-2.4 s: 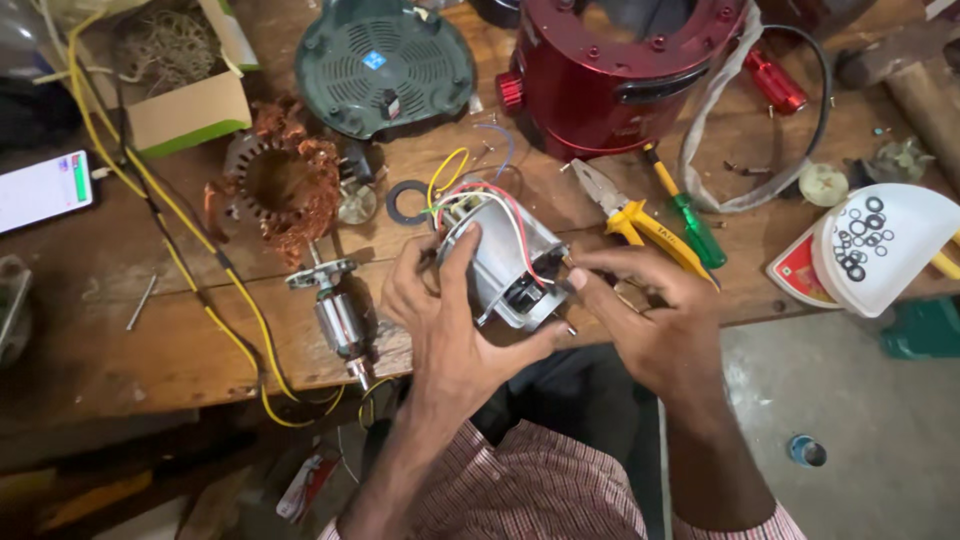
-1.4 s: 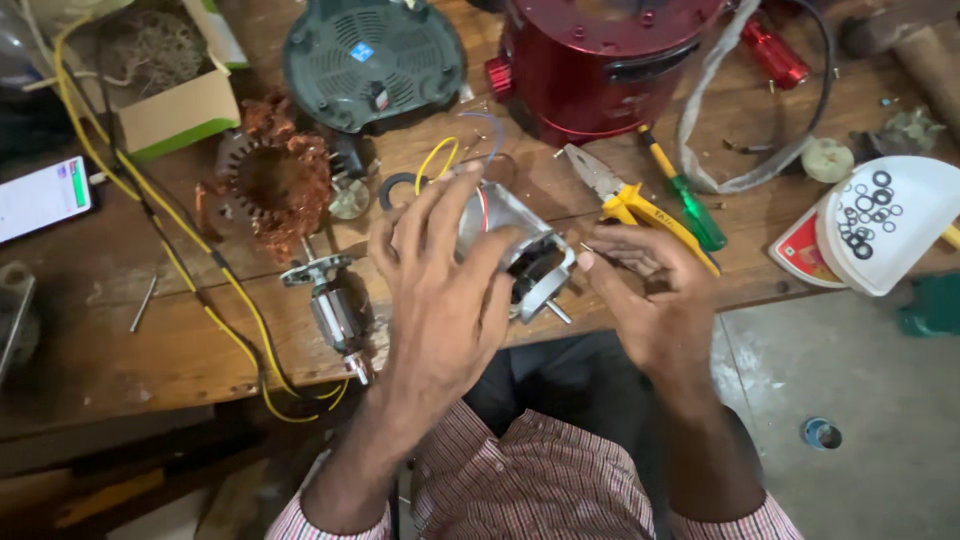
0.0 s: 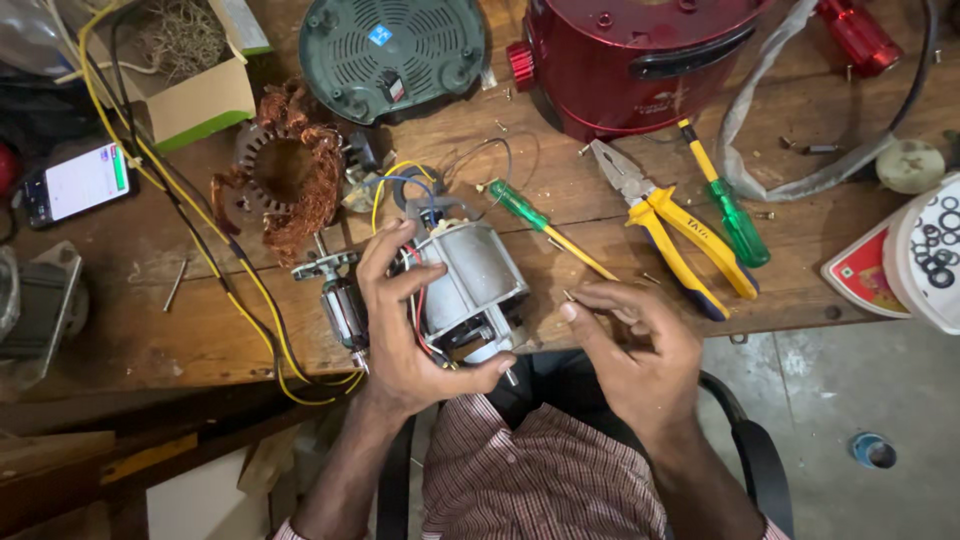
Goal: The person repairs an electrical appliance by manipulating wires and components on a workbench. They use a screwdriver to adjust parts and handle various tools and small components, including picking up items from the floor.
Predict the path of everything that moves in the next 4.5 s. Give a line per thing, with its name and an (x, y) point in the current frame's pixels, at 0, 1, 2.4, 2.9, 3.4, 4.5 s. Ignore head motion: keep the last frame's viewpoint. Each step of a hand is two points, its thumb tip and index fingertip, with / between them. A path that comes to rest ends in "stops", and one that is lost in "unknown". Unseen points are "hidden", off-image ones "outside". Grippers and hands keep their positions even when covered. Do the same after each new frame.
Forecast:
silver motor assembly with colored wires: (465, 285) (489, 249) (534, 315) (529, 300) (539, 306) (504, 267)
left hand: (509, 351)/(434, 266) (519, 319)/(517, 337) (522, 393)/(526, 400) (523, 357)/(526, 389) (524, 367)/(523, 387) (564, 307)/(488, 242)
right hand: (574, 312)/(589, 289) (599, 276)/(587, 276) (619, 320)/(614, 298) (614, 317)/(609, 288) (619, 339)/(621, 292) (599, 299)/(600, 275)

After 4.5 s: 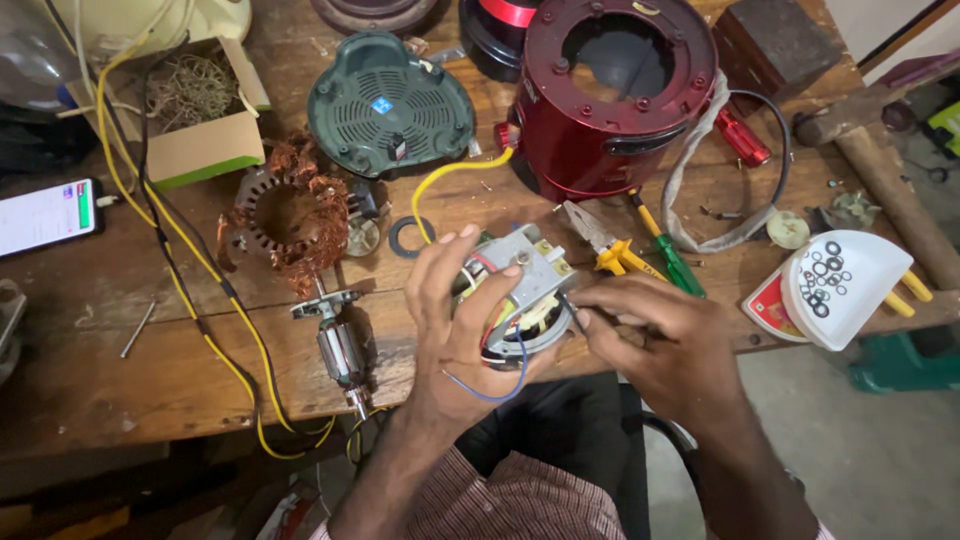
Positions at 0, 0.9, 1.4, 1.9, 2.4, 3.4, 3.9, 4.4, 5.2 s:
silver motor assembly with colored wires: (513, 293) (517, 313) (506, 318) (498, 321) (495, 317) (538, 315) (530, 315) (522, 316) (512, 314)
screwdriver with green handle and yellow shaft: (501, 259) (501, 259) (501, 259) (501, 259) (543, 278) (785, 320) (753, 296) (736, 283) (736, 295)
left hand: (558, 331)/(511, 266) (557, 357)/(516, 303) (548, 363)/(497, 310) (545, 362)/(486, 320) (547, 366)/(481, 318) (573, 352)/(552, 310) (569, 363)/(542, 309) (564, 355)/(531, 312) (558, 361)/(514, 311)
right hand: (586, 323)/(586, 302) (595, 347)/(600, 313) (651, 302)/(659, 284) (665, 257)/(676, 243) (571, 320)/(592, 303) (663, 312)/(666, 297) (625, 320)/(645, 292) (610, 314)/(614, 296) (606, 332)/(617, 301)

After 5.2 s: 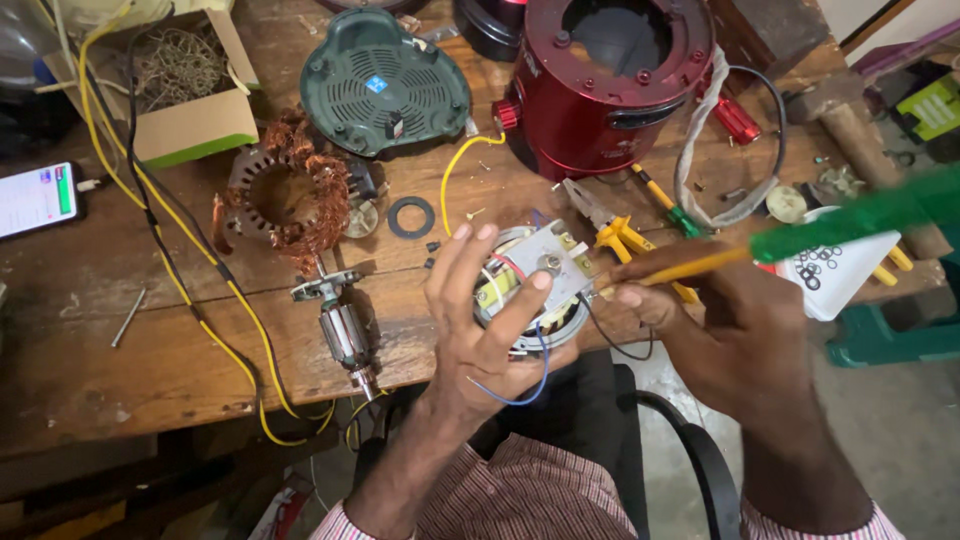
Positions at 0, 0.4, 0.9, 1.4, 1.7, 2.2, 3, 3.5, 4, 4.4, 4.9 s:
silver motor assembly with colored wires: (533, 285) (536, 289) (513, 290) (506, 302) (488, 325) (448, 357) (488, 331) (504, 357) (496, 352) (526, 354) (531, 356)
screwdriver with green handle and yellow shaft: (765, 247) (775, 230) (794, 170) (642, 219) (631, 199) stops
yellow-handled pliers: (612, 233) (612, 233) (612, 233) (612, 233) (616, 232) (627, 228) (629, 214) stops
left hand: (576, 332)/(540, 278) (576, 330)/(545, 279) (553, 321)/(505, 286) (554, 343)/(488, 312) (515, 361)/(466, 342) (426, 393)/(394, 413) (542, 370)/(474, 353) (541, 387)/(506, 393) (510, 379)/(504, 402) (552, 378)/(572, 414) (541, 374)/(562, 409)
right hand: (629, 298)/(638, 266) (619, 270)/(669, 254) (714, 248)/(722, 232) (682, 264)/(700, 247) (653, 311)/(679, 269) (681, 293)/(700, 268) (496, 175)/(497, 174) (489, 180)/(509, 178) (524, 197)/(492, 199) (501, 305)/(479, 310) (509, 308)/(490, 311)

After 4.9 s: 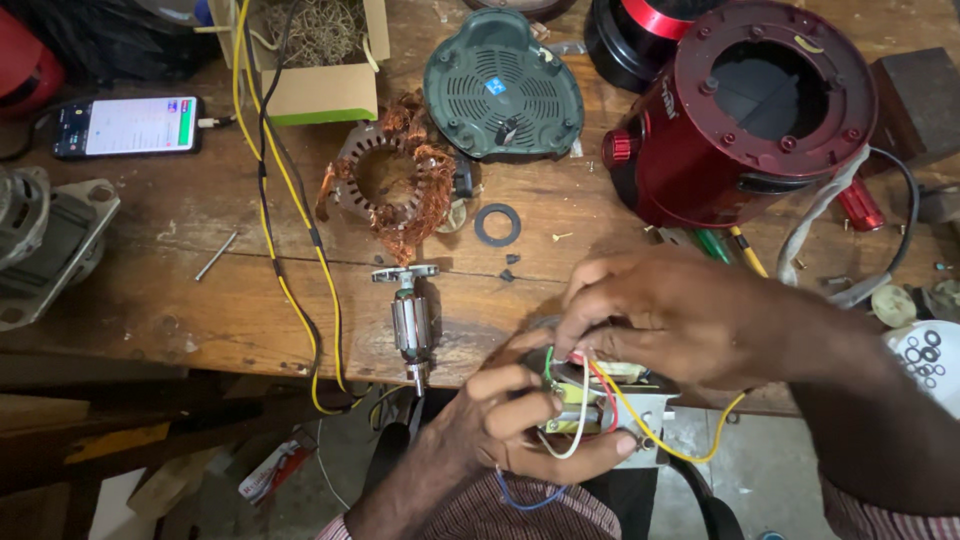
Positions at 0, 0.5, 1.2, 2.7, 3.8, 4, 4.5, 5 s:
silver motor assembly with colored wires: (600, 402) (597, 400) (600, 396) (572, 374) (577, 345) (588, 340) (604, 359) (588, 341)
small metal screw: hidden hidden hidden hidden (650, 230) (659, 423) hidden hidden
left hand: (601, 420)/(627, 469) (598, 413)/(616, 458) (593, 414)/(616, 460) (578, 421)/(574, 419) (593, 409)/(585, 344) (592, 410)/(599, 348) (612, 417)/(627, 374) (599, 406)/(607, 355)
right hand: (597, 352)/(573, 348) (581, 349)/(551, 341) (578, 358)/(557, 357) (625, 172)/(623, 150) (693, 279)/(707, 256) (679, 439)/(694, 412) (624, 450)/(632, 421) (600, 431)/(624, 387)

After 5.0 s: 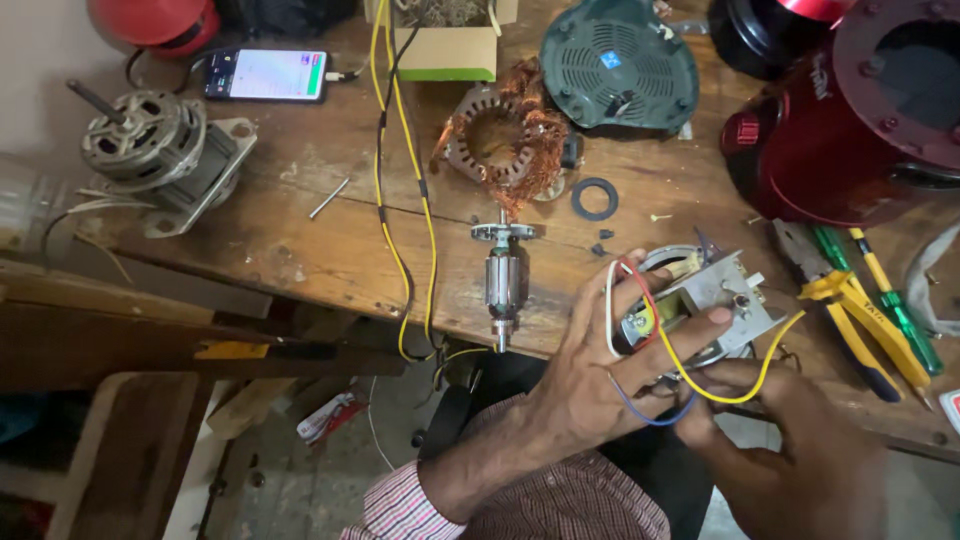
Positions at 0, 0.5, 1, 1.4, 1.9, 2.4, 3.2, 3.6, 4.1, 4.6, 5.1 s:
silver motor assembly with colored wires: (693, 312) (689, 311) (685, 307) (682, 303) (679, 300) (682, 302) (678, 307) (684, 313) (681, 311) (664, 308) (656, 330)
left hand: (690, 383)/(719, 324) (687, 364)/(714, 315) (680, 378)/(708, 318) (680, 375)/(701, 314) (678, 368)/(703, 311) (683, 369)/(708, 311) (683, 369)/(694, 309) (679, 366)/(697, 313) (683, 367)/(689, 311) (666, 366)/(656, 314) (666, 388)/(653, 353)
right hand: (685, 410)/(718, 371) (669, 404)/(698, 381) (675, 400)/(701, 363) (673, 386)/(709, 363) (665, 391)/(717, 359) (674, 389)/(714, 351) (656, 398)/(682, 377) (656, 400)/(694, 379) (643, 407)/(684, 385) (625, 395)/(668, 386) (616, 419)/(656, 404)

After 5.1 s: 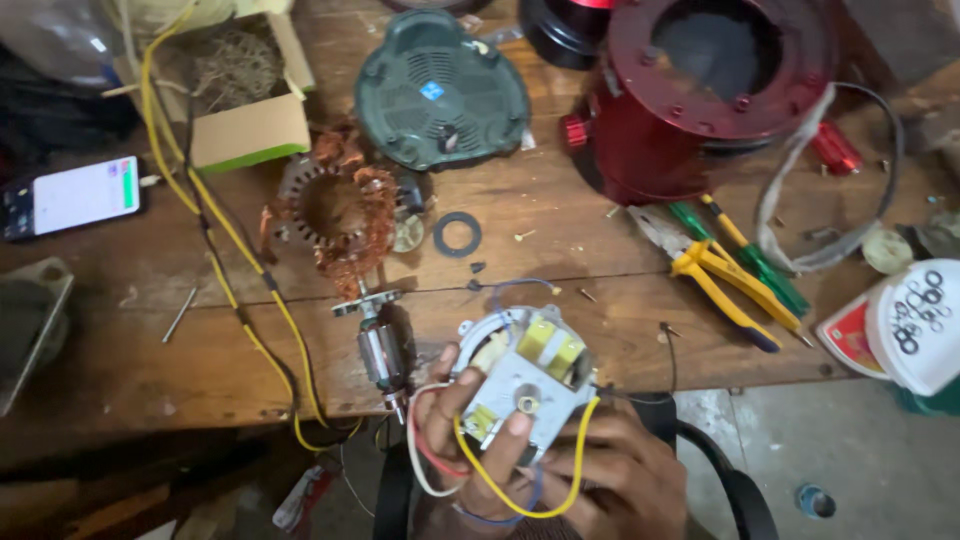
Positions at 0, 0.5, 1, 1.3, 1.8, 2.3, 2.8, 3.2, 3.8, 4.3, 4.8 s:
silver motor assembly with colored wires: (525, 382) (540, 393) (510, 397) (516, 396) (505, 399) (516, 401) (513, 395) (513, 396) (505, 410) (512, 409) (493, 399)
dark green vented base cover: (441, 94) (441, 94) (441, 94) (429, 84) (387, 31) (402, 75) (414, 86) stops
stator with loose copper windings: (333, 208) (333, 208) (333, 208) (333, 208) (333, 208) (333, 208) (299, 208) (278, 226) (289, 240) stops
left hand: (552, 437)/(521, 414) (566, 447)/(554, 450) (503, 454)/(493, 454) (517, 456)/(508, 459) (534, 443)/(489, 448) (538, 444)/(510, 450) (563, 428)/(499, 438) (563, 434)/(497, 442) (536, 450)/(489, 457) (519, 442)/(481, 433) (498, 422)/(464, 419)
right hand: (522, 475)/(550, 453) (565, 451)/(577, 429) (579, 263)/(586, 217) (449, 147)/(455, 121) (421, 73)/(417, 44) (444, 150)/(426, 103) (354, 199)/(335, 186) (309, 267)/(288, 234) outside/(772, 486) (842, 381)/(849, 354) (835, 195)/(951, 95)

